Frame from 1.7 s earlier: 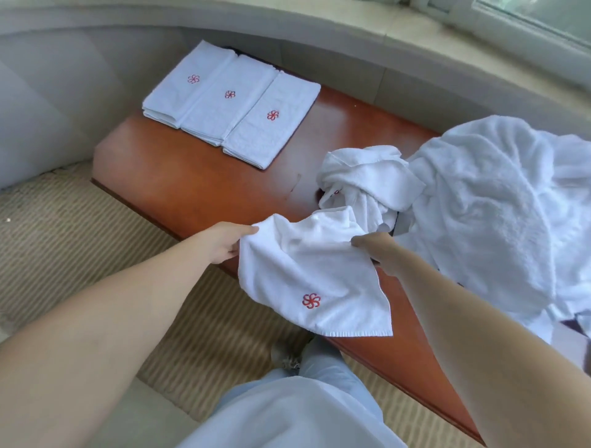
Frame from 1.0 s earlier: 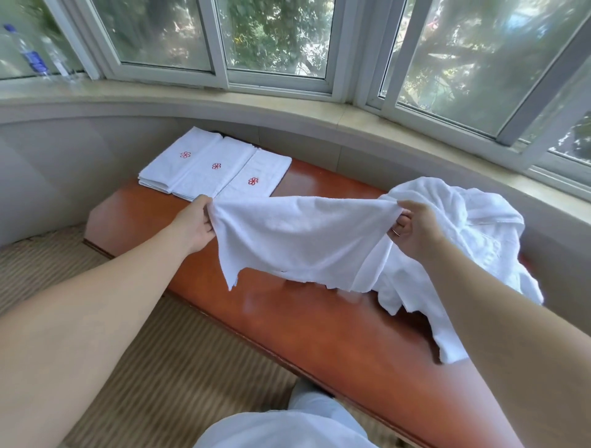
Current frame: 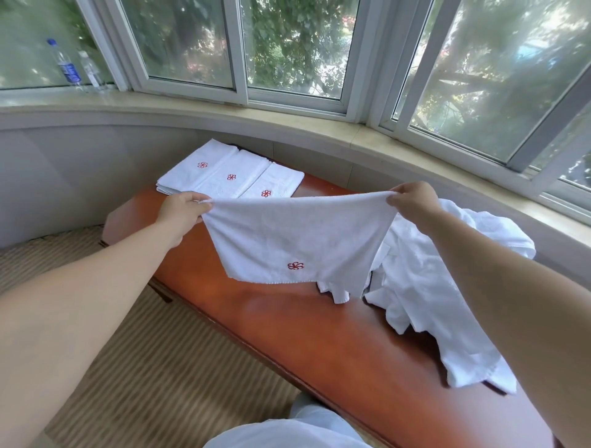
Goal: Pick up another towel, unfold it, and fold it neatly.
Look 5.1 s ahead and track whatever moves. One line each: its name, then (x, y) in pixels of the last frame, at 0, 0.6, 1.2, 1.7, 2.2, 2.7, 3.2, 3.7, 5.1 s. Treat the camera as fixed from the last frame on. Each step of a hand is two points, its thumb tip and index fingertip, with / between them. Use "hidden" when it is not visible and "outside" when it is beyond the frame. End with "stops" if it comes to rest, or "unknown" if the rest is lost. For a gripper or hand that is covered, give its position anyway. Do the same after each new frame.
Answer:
white towel with red flower: (297, 236) (303, 287) (310, 303) (309, 303) (310, 301) (311, 299) (320, 270) (315, 296) (315, 298)
left hand: (212, 203)/(209, 200) (206, 270)/(208, 267) (263, 291)/(255, 280) (245, 346)/(229, 333) (245, 347)/(239, 341) (239, 349)/(236, 353) (248, 299)/(252, 297) (245, 351)/(246, 355) (248, 351)/(242, 350)
right hand: (392, 202)/(385, 199) (411, 270)/(404, 267) (365, 309)/(366, 296) (333, 359)/(351, 348) (361, 358)/(362, 352) (370, 357)/(368, 355) (397, 297)/(399, 295) (388, 348)/(393, 353) (388, 344)/(391, 346)

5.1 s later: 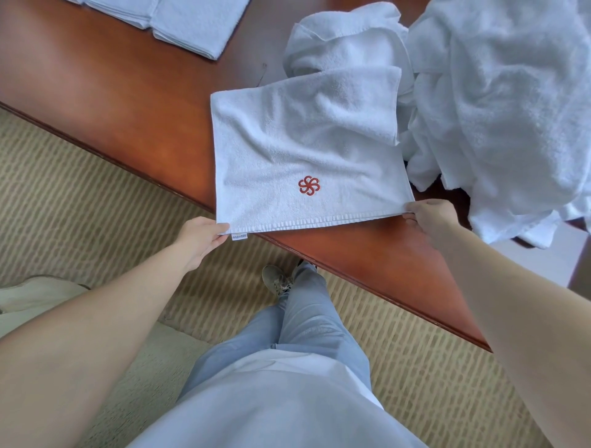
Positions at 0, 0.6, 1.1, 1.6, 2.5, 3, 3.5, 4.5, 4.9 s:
white towel with red flower: (309, 154) (296, 112) outside (259, 157) (304, 190) (299, 192) (298, 193) (301, 192) (316, 194)
left hand: (228, 228)/(222, 226) (146, 109)/(157, 99) outside (44, 71)/(52, 69) (213, 130)/(209, 142) (195, 201)/(207, 199) (252, 193)/(250, 180) (266, 189)/(261, 163) (360, 185)/(371, 167)
right hand: (406, 206)/(409, 209) (424, 82)/(418, 81) outside (465, 69)/(489, 52) (411, 182)/(411, 192) (389, 239)/(380, 236) (343, 213)/(345, 201) (360, 204)/(369, 181) (388, 231)/(380, 231)

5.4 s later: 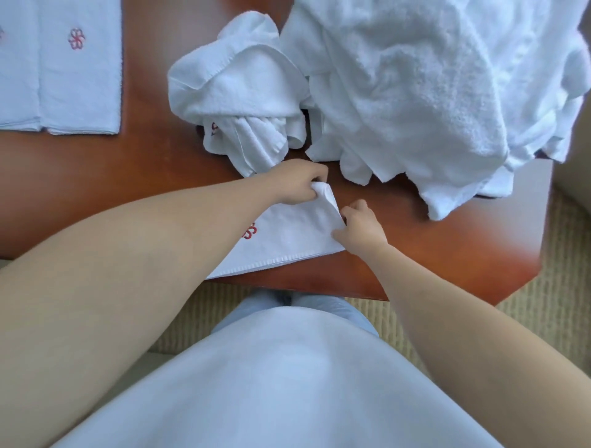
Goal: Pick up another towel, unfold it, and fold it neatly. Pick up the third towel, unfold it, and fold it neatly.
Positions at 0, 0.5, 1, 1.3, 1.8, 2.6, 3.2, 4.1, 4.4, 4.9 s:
white towel with red flower: (266, 233) (190, 211) (37, 217) outside outside outside outside outside outside outside
left hand: (311, 191)/(313, 192) (155, 154)/(150, 147) outside outside outside outside outside outside outside outside
right hand: (340, 233)/(343, 222) (247, 161)/(241, 159) outside outside outside outside outside (6, 93)/(11, 99) (12, 115)/(23, 116) outside/(11, 92)

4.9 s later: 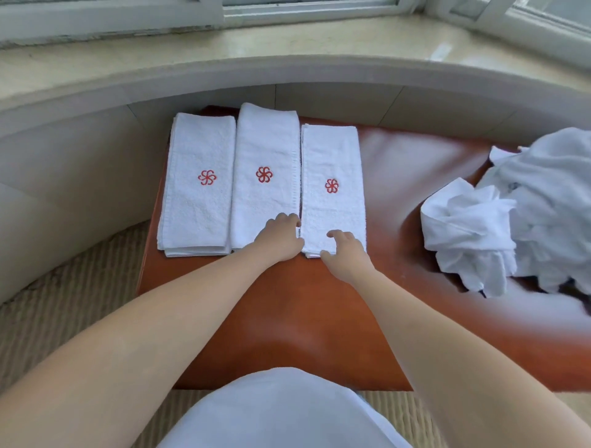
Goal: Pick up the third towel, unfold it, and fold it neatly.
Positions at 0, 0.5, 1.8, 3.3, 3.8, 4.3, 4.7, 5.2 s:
white towel with blue flower: (468, 226) (468, 226) (526, 219) (443, 288) (403, 305) (400, 303) (412, 306) (506, 259)
left hand: (299, 238)/(297, 223) (434, 260)/(430, 243) (538, 198)/(531, 202) (428, 301)/(426, 297) (390, 324)/(375, 318) (377, 332)/(368, 331) (384, 328)/(376, 335) (461, 289)/(471, 300)
right hand: (324, 250)/(330, 234) (468, 268)/(467, 252) outside (519, 295)/(505, 258) (455, 329)/(446, 313) (436, 320)/(442, 318) (455, 312)/(450, 308) outside

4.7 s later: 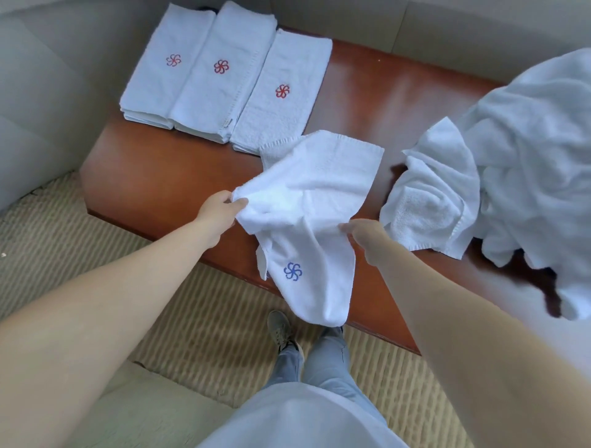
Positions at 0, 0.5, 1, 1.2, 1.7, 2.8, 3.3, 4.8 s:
white towel with blue flower: (309, 217) (311, 105) (342, 58) (338, 81) (318, 172) (313, 194) (313, 194) (310, 189)
left hand: (243, 199)/(240, 209) (153, 37)/(156, 47) outside (149, 16)/outside (182, 169)/(176, 175) (279, 240)/(275, 219) (299, 242)/(279, 247) (257, 238)/(257, 237)
right hand: (340, 227)/(343, 226) (507, 4)/(510, 3) outside outside (473, 150)/(468, 146) (383, 248)/(391, 231) (382, 245)/(386, 244) (380, 228)/(385, 242)

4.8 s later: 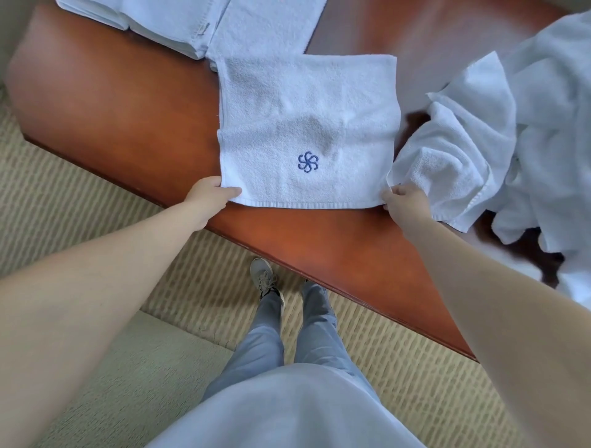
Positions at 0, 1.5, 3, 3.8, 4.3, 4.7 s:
white towel with blue flower: (307, 132) (311, 141) (300, 169) (303, 191) (302, 197) (302, 198)
left hand: (239, 188)/(238, 186) (151, 85)/(147, 79) (193, 120)/(193, 113) (216, 216)/(215, 217) (217, 225)/(209, 228) (217, 225)/(203, 225)
right hand: (385, 189)/(389, 205) (498, 71)/(504, 80) (408, 107)/(406, 109) (392, 212)/(392, 215) (388, 222)/(397, 223) (387, 223)/(395, 215)

